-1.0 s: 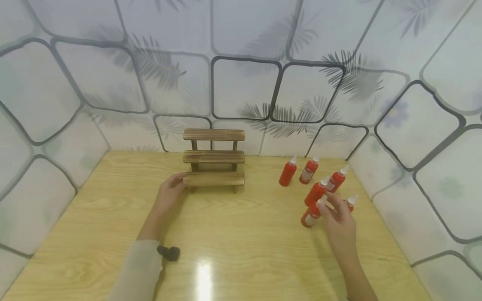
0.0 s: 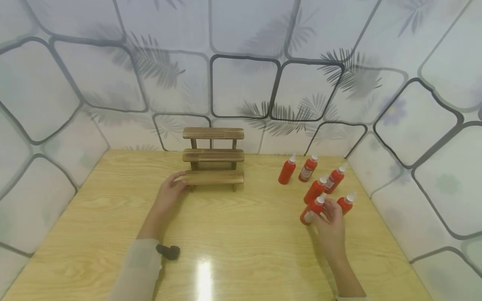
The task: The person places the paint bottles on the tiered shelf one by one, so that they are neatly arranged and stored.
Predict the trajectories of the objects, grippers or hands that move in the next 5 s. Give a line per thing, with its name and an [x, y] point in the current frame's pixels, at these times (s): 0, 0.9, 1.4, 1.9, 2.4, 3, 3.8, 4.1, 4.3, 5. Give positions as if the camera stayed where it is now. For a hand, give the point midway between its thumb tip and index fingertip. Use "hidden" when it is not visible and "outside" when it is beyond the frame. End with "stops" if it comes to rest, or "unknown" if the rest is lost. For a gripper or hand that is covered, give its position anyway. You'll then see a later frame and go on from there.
red paint bottle: [313, 211] [295, 193] [268, 170] [236, 142] [211, 124] [194, 118] stops
right hand: [316, 205] [299, 185] [272, 161] [239, 132] [210, 112] [192, 105] [199, 103] [212, 114] [227, 123] [285, 151]

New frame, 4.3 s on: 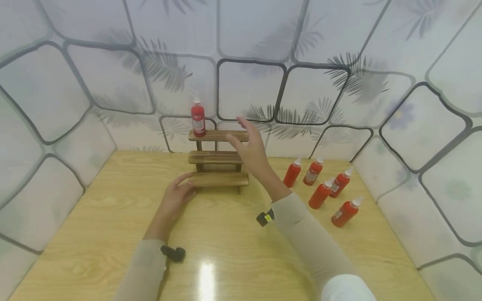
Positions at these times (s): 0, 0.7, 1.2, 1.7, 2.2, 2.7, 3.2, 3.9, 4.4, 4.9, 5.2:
red paint bottle: [292, 173] [292, 173] [292, 173] [292, 174] [290, 176] [280, 169] [265, 155] [237, 135] [224, 123] [221, 121] [221, 120]
right hand: [233, 126] [290, 154] [296, 164] [295, 165] [293, 164] [283, 156] [267, 142] [238, 121] [224, 110] [219, 108] [219, 108]

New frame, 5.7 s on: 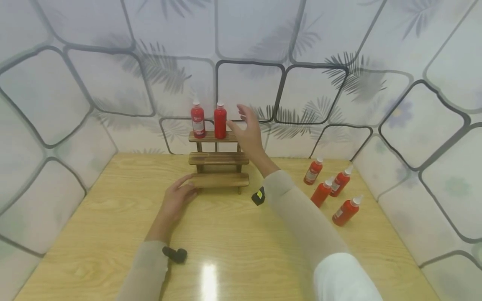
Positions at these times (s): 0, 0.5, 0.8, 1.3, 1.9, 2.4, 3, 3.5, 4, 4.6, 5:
red paint bottle: [322, 193] [322, 193] [322, 193] [322, 193] [322, 195] [321, 195] [320, 194] [311, 192] [299, 173] [267, 145] [254, 129]
right hand: [232, 113] [262, 138] [287, 155] [321, 174] [327, 185] [326, 184] [324, 185] [315, 180] [302, 162] [268, 133] [255, 117]

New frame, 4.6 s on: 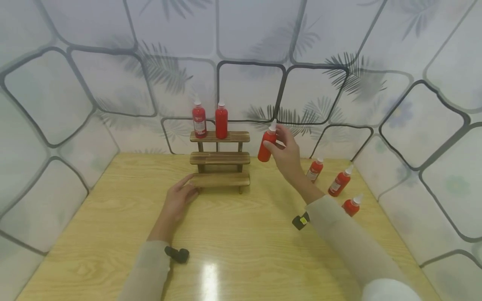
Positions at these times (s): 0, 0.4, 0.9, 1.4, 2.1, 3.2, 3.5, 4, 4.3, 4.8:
red paint bottle: [267, 145] [255, 129] [244, 123] [240, 121] stops
red paint bottle: [351, 207] [351, 207] [351, 207] [351, 207] [351, 207] [351, 207] [351, 207] [347, 212] [346, 211] [342, 213]
right hand: [269, 132] [256, 117] [244, 109] [239, 108] [248, 114] [342, 185] [360, 195] [353, 200] [352, 201] [348, 198]

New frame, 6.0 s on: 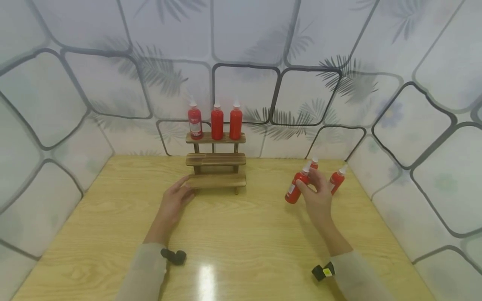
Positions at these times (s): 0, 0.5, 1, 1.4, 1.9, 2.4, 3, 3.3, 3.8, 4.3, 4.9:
red paint bottle: [297, 187] [271, 174] [242, 163] [222, 153] [201, 148] [195, 147] stops
right hand: [302, 175] [275, 161] [242, 148] [220, 141] [198, 136] [193, 136] [226, 145] [258, 148] [307, 155] [315, 162] [313, 163]

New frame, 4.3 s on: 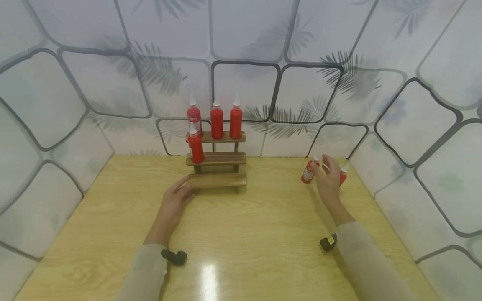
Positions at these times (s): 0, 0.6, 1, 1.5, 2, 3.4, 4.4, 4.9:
red paint bottle: [310, 171] [310, 171] [306, 172] [295, 170] [278, 162] [223, 147] [217, 144] [217, 144]
right hand: [317, 160] [314, 161] [310, 161] [299, 160] [281, 152] [222, 137] [218, 135] [254, 146]

